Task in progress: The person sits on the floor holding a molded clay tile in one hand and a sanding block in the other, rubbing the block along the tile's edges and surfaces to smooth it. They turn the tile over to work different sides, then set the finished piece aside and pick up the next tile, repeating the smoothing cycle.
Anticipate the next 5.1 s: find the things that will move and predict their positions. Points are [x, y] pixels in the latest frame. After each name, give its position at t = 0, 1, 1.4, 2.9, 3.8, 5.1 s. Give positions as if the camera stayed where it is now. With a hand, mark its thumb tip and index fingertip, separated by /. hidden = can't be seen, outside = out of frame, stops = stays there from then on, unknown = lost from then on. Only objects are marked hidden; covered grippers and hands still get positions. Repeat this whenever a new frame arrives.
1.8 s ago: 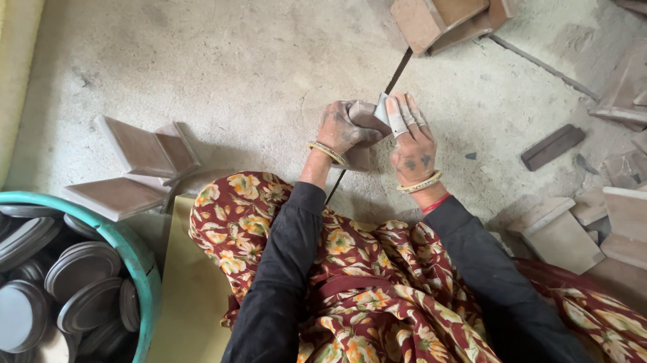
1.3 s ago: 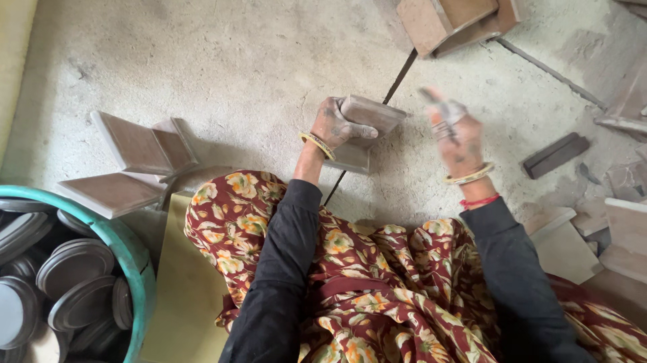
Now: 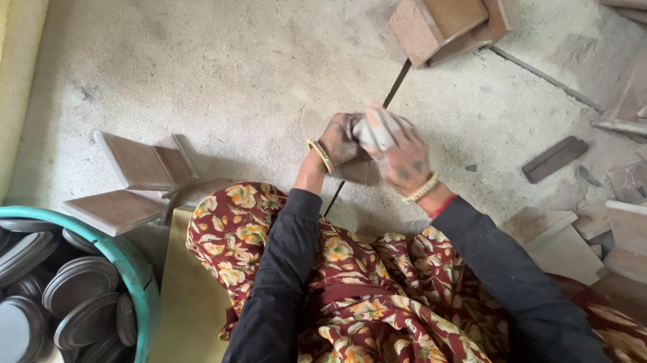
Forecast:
brown T-shaped tile piece: [358, 156] [359, 148] [360, 144] [375, 117] [387, 125] [377, 128]
small grey-blue sanding block: [364, 131] [341, 110] [365, 107] [404, 87] [358, 80] [374, 123]
left hand: [367, 149]/[366, 125] [363, 128]/[347, 98] [362, 132]/[347, 99] [376, 127]/[367, 92] [317, 105]/[358, 94] [364, 107]/[354, 96]
right hand: [366, 144]/[368, 113] [349, 121]/[334, 95] [361, 120]/[356, 92] [407, 103]/[397, 97] [346, 104]/[367, 72] [373, 122]/[384, 97]

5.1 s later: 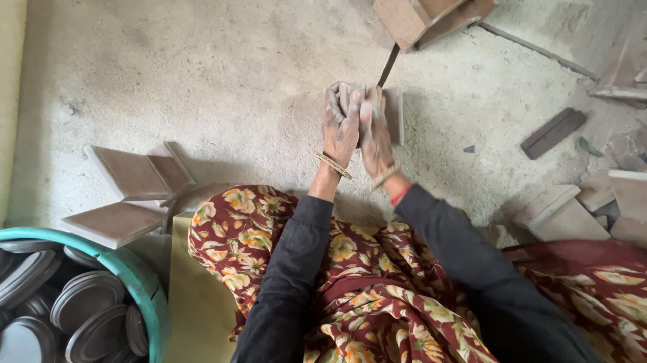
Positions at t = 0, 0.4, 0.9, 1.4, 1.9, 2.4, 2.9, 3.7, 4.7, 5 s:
brown T-shaped tile piece: [372, 116] [373, 113] [375, 115] [371, 116] [376, 117] [384, 118] [379, 120] [352, 116] [362, 116] [352, 122]
small grey-blue sanding block: [368, 111] [374, 130] [359, 105] [370, 103] [385, 88] [380, 110] [402, 97] [332, 126] [322, 85] [350, 123]
left hand: [357, 95]/[346, 86] [358, 94]/[354, 87] [332, 93]/[354, 85] [356, 97]/[365, 91] [370, 139]/[368, 98] [369, 140]/[372, 120] [374, 130]/[363, 111] [315, 105]/[338, 85] [313, 111]/[330, 94] [315, 114]/[334, 104]
right hand: [367, 110]/[376, 84] [372, 145]/[381, 122] [356, 124]/[363, 88] [368, 109]/[367, 82] [385, 105]/[383, 74] [373, 126]/[374, 93] [404, 108]/[401, 88] [336, 161]/[338, 114] [317, 124]/[326, 79] [343, 144]/[355, 107]

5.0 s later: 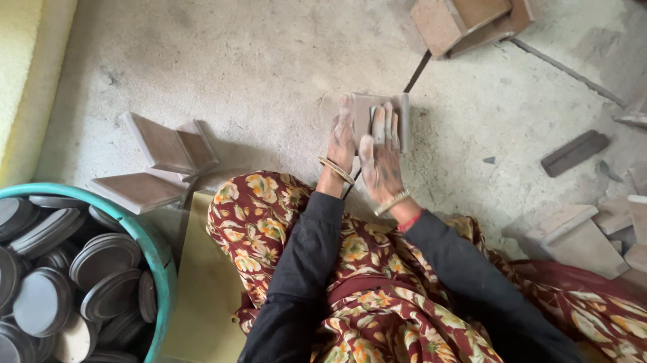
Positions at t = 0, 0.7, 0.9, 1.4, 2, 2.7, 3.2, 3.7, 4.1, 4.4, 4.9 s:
brown T-shaped tile piece: [376, 121] [377, 125] [384, 121] [390, 120] [390, 119] [380, 117] [378, 114] [379, 117] [386, 130] [388, 112] [387, 112]
small grey-blue sanding block: [375, 121] [381, 90] [393, 96] [361, 124] [370, 118] [368, 111] [358, 120] [377, 107] [397, 106] [402, 113] [374, 138]
left hand: [342, 108]/[359, 102] [374, 120]/[380, 111] [384, 141]/[382, 111] [376, 141]/[378, 127] [383, 147]/[380, 134] [380, 150]/[377, 122] [377, 149]/[376, 118] [382, 151]/[379, 128] [390, 158]/[385, 134] [383, 150]/[381, 130] [372, 149]/[372, 126]
right hand: [366, 139]/[381, 106] [389, 103]/[384, 74] [397, 128]/[395, 85] [363, 153]/[365, 109] [387, 146]/[380, 108] [384, 151]/[382, 101] [386, 158]/[372, 118] [391, 147]/[388, 116] [407, 146]/[407, 116] [408, 155]/[402, 137] [396, 163]/[392, 139]

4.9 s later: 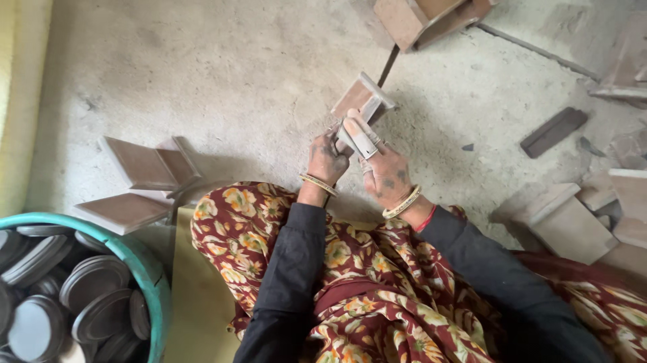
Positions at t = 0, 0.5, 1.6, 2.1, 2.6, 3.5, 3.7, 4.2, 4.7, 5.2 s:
brown T-shaped tile piece: [362, 109] [361, 116] [366, 112] [354, 128] [364, 125] [375, 112] [379, 109] [381, 94] [388, 94] [386, 97]
small grey-blue sanding block: [351, 136] [375, 114] [387, 108] [391, 113] [388, 106] [416, 93] [443, 94] [402, 104] [397, 86] [403, 72]
left hand: [350, 147]/[349, 124] [355, 150]/[353, 124] [354, 139]/[356, 115] [355, 127]/[347, 105] [374, 135]/[368, 104] [375, 119]/[357, 86] [381, 115]/[360, 82] [392, 135]/[360, 89] [409, 134]/[363, 96] [396, 128]/[369, 99]
right hand: [375, 158]/[368, 135] [390, 147]/[380, 117] [394, 136]/[388, 118] [393, 122]/[385, 115] [386, 118]/[392, 90] [406, 110]/[421, 88] [430, 110]/[445, 90] [401, 117]/[405, 95] [398, 114]/[389, 84] [414, 105]/[410, 96]

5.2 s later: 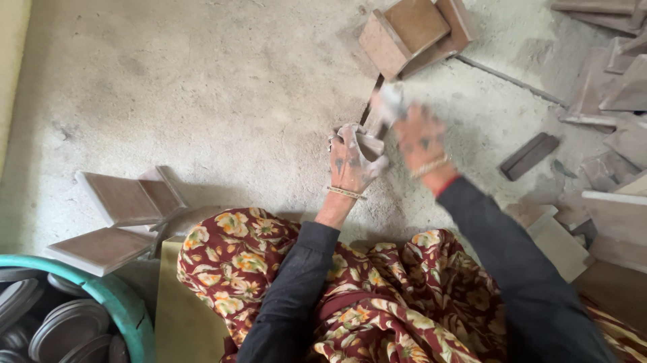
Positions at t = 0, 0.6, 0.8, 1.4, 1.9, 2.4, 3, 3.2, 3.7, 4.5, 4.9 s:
brown T-shaped tile piece: [374, 126] [394, 147] [399, 146] [404, 148] [403, 151] [406, 151] [401, 152] [404, 153] [335, 161] [345, 149] [346, 146]
small grey-blue sanding block: [389, 101] [400, 141] [437, 116] [446, 126] [425, 143] [466, 123] [419, 144] [431, 132] [346, 170] [333, 153] [313, 157]
left hand: [384, 155]/[357, 128] [390, 173]/[365, 137] [398, 178]/[378, 143] [397, 179]/[380, 149] [399, 184]/[390, 155] [396, 178]/[390, 151] [392, 180]/[394, 155] [393, 178]/[393, 152] [358, 179]/[351, 159] [301, 133]/[327, 113] [288, 132]/[325, 113]
right hand: [401, 133]/[397, 124] [417, 157]/[403, 133] [439, 145]/[435, 130] [443, 148]/[448, 124] [439, 165]/[439, 148] [459, 137]/[465, 120] [436, 170]/[439, 154] [442, 161]/[443, 147] [380, 184]/[366, 159] [333, 193]/[346, 148] [314, 177]/[319, 139]

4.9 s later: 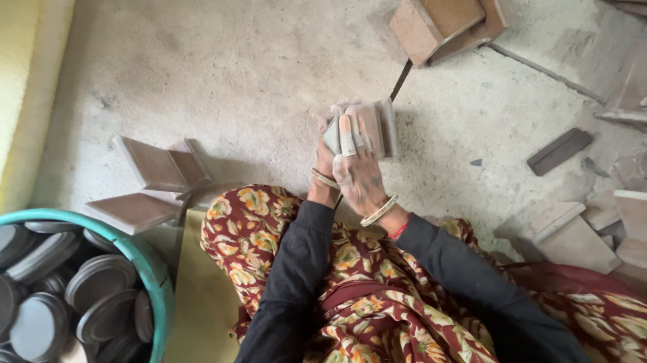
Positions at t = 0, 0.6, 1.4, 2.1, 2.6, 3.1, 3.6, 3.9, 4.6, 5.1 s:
brown T-shaped tile piece: [368, 129] [364, 134] [376, 124] [372, 133] [365, 138] [367, 125] [363, 135] [372, 129] [354, 131] [368, 133]
small grey-blue sanding block: [336, 135] [373, 109] [363, 134] [373, 146] [408, 160] [380, 138] [386, 143] [413, 128] [397, 103] [349, 132]
left hand: [313, 111]/[350, 96] [331, 108]/[362, 99] [391, 122]/[394, 98] [385, 130]/[378, 112] [338, 109]/[353, 108] [364, 117]/[353, 99] [381, 150]/[373, 127] [375, 132]/[355, 113] [354, 118]/[348, 106] [342, 109]/[349, 100]
right hand: [336, 153]/[343, 119] [369, 113]/[387, 91] [364, 129]/[380, 98] [375, 154]/[394, 117] [402, 160]/[412, 133] [389, 152]/[375, 138] [400, 154]/[384, 145] [427, 146]/[409, 130] [411, 124]/[404, 103] [339, 149]/[342, 118]

